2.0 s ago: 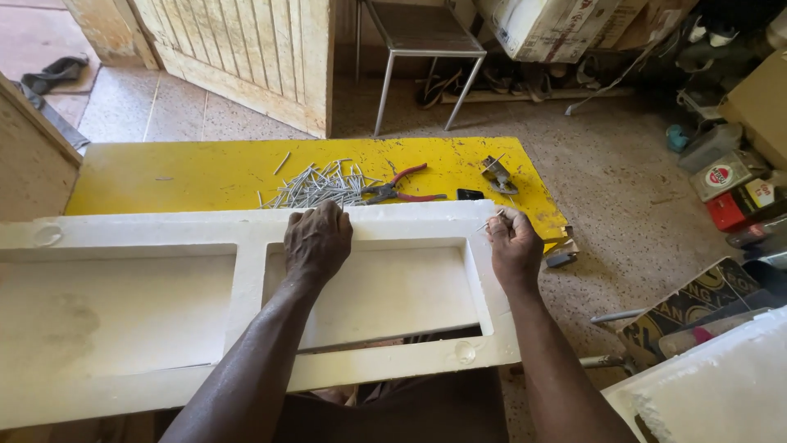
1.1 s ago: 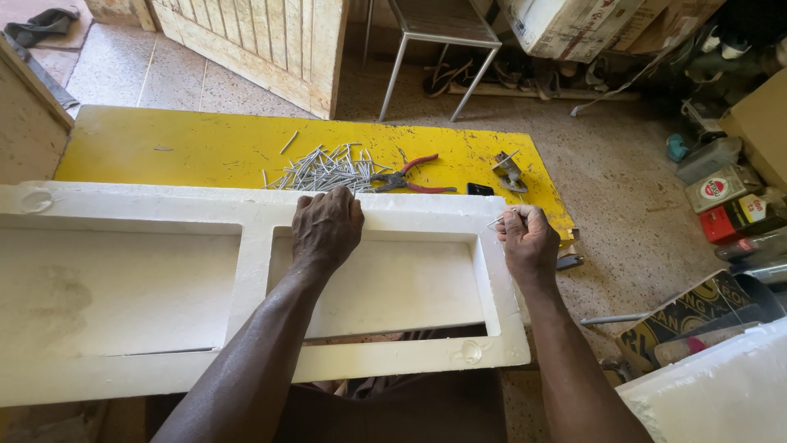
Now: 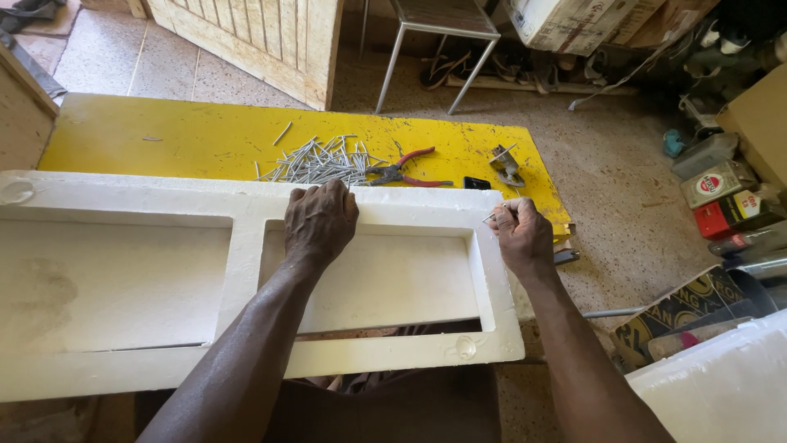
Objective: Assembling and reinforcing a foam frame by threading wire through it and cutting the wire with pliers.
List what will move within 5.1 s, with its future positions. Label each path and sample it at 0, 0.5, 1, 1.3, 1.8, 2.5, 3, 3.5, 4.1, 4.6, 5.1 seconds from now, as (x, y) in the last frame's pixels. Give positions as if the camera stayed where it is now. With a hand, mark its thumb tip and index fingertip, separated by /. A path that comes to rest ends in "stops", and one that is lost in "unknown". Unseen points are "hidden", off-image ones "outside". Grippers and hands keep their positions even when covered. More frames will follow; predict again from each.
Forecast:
silver nail: hidden hidden hidden (419, 234) (508, 249) (505, 255) (502, 256) (500, 247) (496, 240) stops
left hand: (350, 192)/(341, 203) (349, 193)/(340, 203) (354, 191)/(345, 197) (407, 234)/(408, 231) (408, 237)/(409, 204) (392, 231)/(375, 202) stops
right hand: (498, 207)/(499, 212) (493, 212)/(496, 216) (523, 212)/(514, 214) (429, 239)/(422, 234) (506, 251)/(505, 246) (512, 247)/(509, 251) (506, 245)/(507, 250) (506, 238)/(507, 244) (505, 231)/(506, 235) (501, 231)/(503, 233) (498, 232)/(501, 235)

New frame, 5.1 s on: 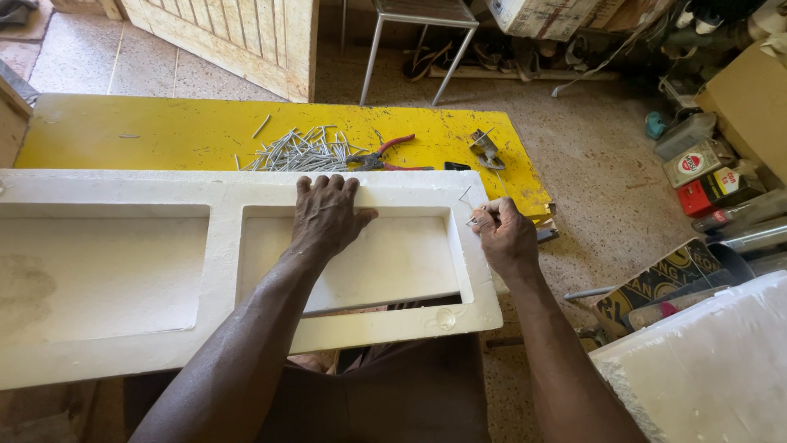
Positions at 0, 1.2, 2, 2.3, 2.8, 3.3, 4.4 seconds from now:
right hand: (476, 211)/(480, 214) (465, 224)/(474, 219) (445, 230)/(473, 181) (440, 225)/(478, 174) (353, 163)/(350, 160) (335, 160)/(334, 163) (499, 249)/(502, 241)

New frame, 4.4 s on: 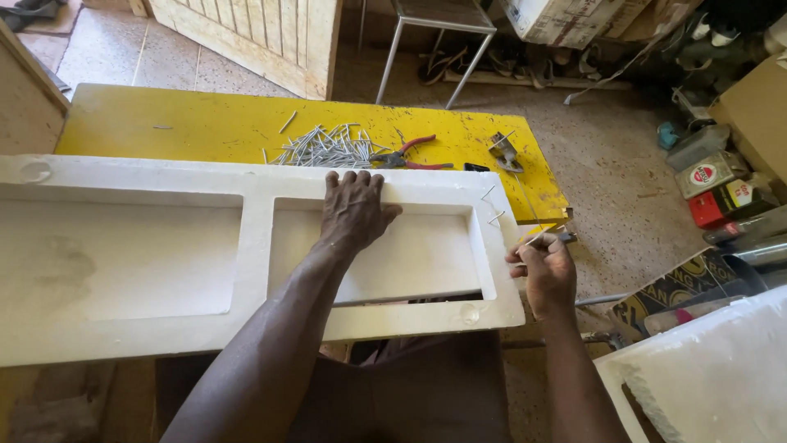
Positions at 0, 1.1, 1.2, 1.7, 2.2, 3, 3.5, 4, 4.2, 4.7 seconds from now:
silver nail: (535, 237) (513, 227) (514, 225) (511, 232) stops
right hand: (524, 246)/(527, 239) (507, 237)/(518, 217) (507, 237)/(516, 217) (505, 240)/(509, 235) (504, 241)/(508, 237) (498, 243)/(502, 239) (500, 247)/(499, 242) (495, 238)/(497, 240) (494, 239)/(497, 239) (499, 237)/(505, 238)

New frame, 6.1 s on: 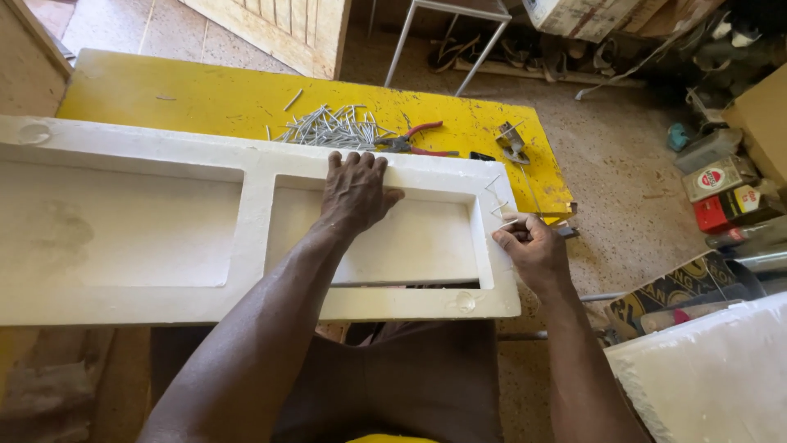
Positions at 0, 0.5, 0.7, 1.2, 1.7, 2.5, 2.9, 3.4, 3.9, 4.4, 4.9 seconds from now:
silver nail: hidden hidden hidden hidden hidden hidden hidden (416, 105) (560, 204) (516, 244) (516, 243)
right hand: (498, 232)/(507, 229) (504, 221)/(506, 240) (499, 220)/(504, 236) (533, 211)/(514, 215) (495, 214)/(498, 209) (374, 125)/(368, 125) (367, 128)/(367, 132) (420, 107)/(416, 89) (553, 215)/(563, 201) (513, 247)/(519, 246) (513, 245)/(517, 238)

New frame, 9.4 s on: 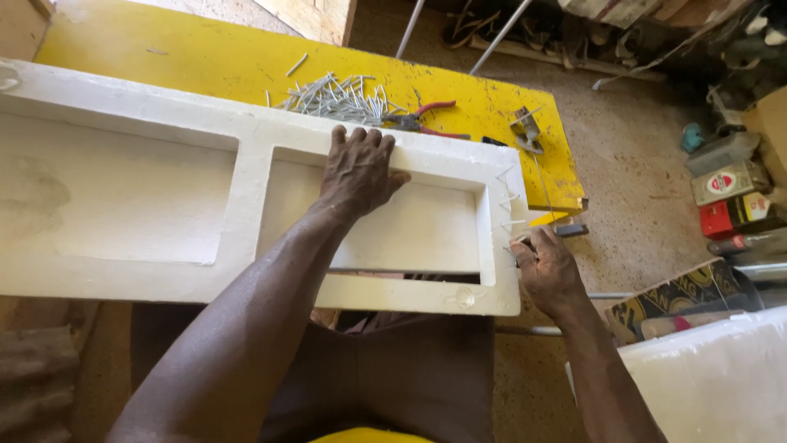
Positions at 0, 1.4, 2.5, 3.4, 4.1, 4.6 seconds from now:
right hand: (517, 244)/(521, 247) (536, 234)/(524, 246) (527, 213)/(523, 218) stops

